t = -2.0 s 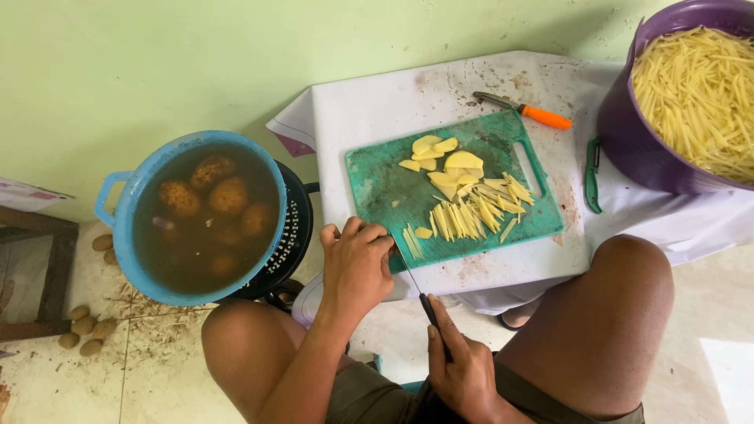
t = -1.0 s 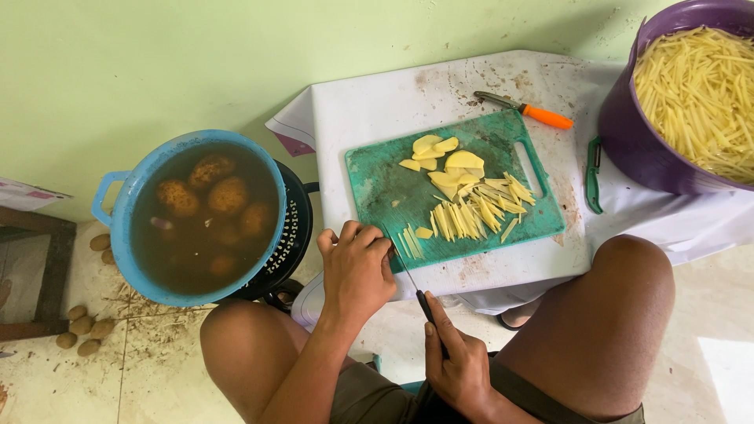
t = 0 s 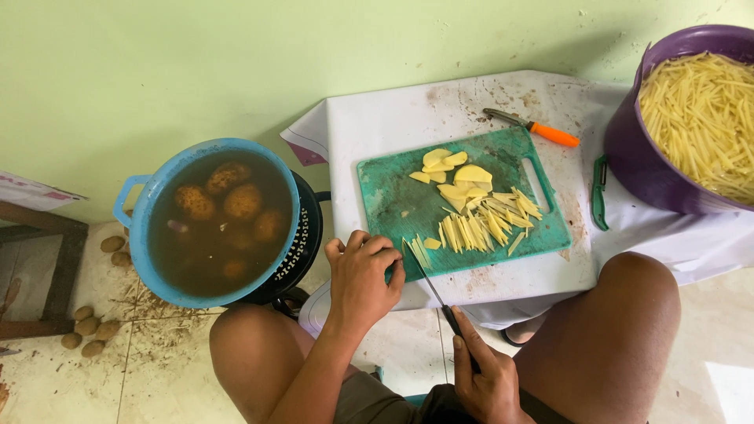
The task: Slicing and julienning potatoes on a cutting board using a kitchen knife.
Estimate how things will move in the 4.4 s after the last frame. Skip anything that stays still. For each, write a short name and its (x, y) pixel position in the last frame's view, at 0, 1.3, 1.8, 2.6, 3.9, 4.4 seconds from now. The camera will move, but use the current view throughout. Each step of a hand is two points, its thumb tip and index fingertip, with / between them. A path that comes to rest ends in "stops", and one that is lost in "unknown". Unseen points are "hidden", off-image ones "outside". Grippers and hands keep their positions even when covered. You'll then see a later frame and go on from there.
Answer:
black-handled kitchen knife: (443, 305) (436, 306) (462, 288) (453, 294) (440, 300) (438, 291)
small potato piece: (432, 244) (437, 240) (382, 237) (405, 247) stops
left hand: (398, 260)/(398, 261) (433, 244)/(431, 253) (383, 237)/(392, 235) (394, 254)/(404, 251) (393, 251)/(403, 254) (390, 253)/(400, 258)
right hand: (460, 343)/(459, 313) (455, 341)/(452, 311) (476, 324)/(476, 295) (469, 330)/(469, 300) (456, 338)/(456, 305) (454, 329)/(452, 298)

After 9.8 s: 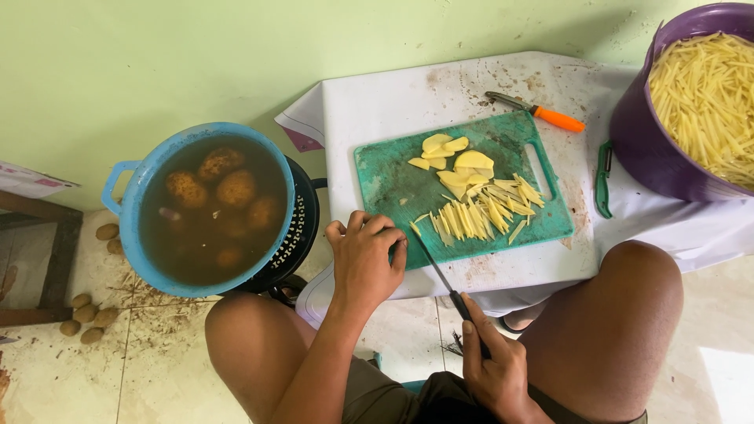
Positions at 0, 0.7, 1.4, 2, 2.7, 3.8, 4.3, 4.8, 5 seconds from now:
black-handled kitchen knife: (452, 292) (462, 282) (524, 263) (520, 262) (473, 274) (438, 283) (437, 280) (435, 278) (434, 275)
long potato slice: (474, 159) (474, 159) (484, 163) (483, 163) (411, 196) (409, 240) stops
left hand: (400, 239)/(402, 245) (382, 224)/(385, 218) (452, 166)/(469, 175) (459, 165)/(472, 164) (411, 200)/(410, 199) (398, 246)/(400, 248) stops
right hand: (470, 328)/(469, 299) (478, 318)/(477, 289) (535, 303)/(539, 276) (530, 302)/(533, 274) (490, 311)/(487, 280) (454, 319)/(452, 286) (454, 317)/(451, 285) (451, 314)/(449, 282) (450, 312)/(448, 279)

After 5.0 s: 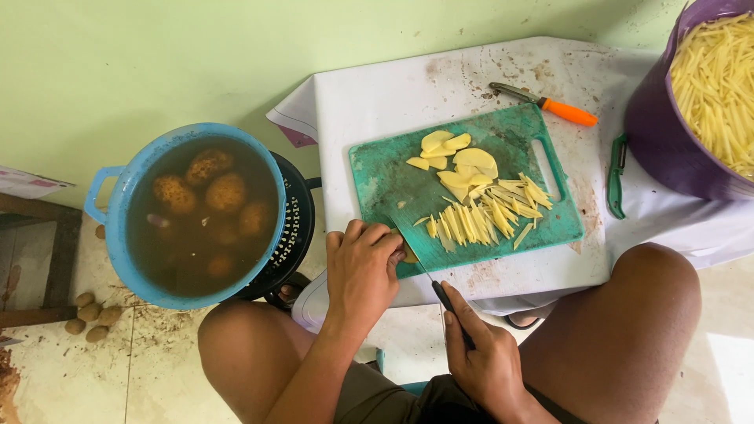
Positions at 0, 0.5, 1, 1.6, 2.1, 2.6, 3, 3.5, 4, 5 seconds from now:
black-handled kitchen knife: (434, 281) (438, 285) (438, 285) (439, 292) (444, 294) (439, 291) (433, 283) (437, 286) (432, 277) (439, 289)
right hand: (450, 320)/(448, 286) (455, 324)/(453, 290) (456, 324)/(453, 292) (457, 330)/(454, 299) (464, 332)/(461, 301) (459, 330)/(455, 297) (450, 321)/(448, 288) (453, 324)/(452, 292) (450, 314)/(449, 282) (456, 329)/(455, 296)

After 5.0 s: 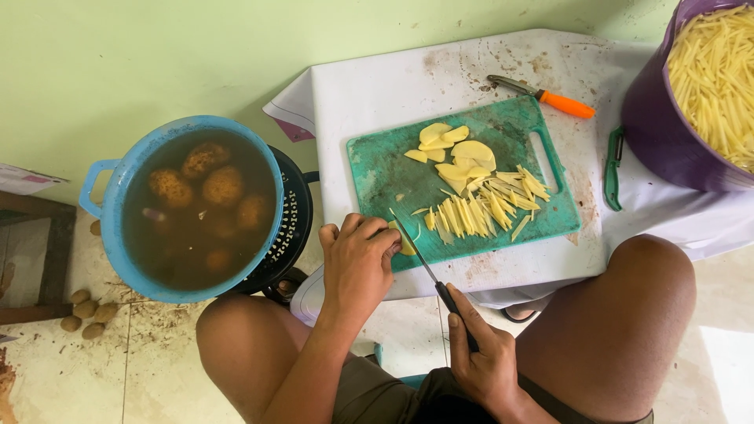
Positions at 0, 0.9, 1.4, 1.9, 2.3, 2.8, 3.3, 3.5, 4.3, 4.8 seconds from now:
black-handled kitchen knife: (437, 281) (437, 283) (436, 287) (427, 274) (452, 286) (436, 286) (434, 288) (434, 289) (430, 283) (444, 280)
right hand: (454, 321)/(454, 289) (455, 322)/(453, 291) (453, 327)/(451, 293) (442, 311)/(441, 278) (468, 325)/(469, 297) (453, 325)/(452, 293) (450, 328)/(450, 295) (450, 329)/(450, 295) (446, 320)/(445, 289) (458, 319)/(459, 289)

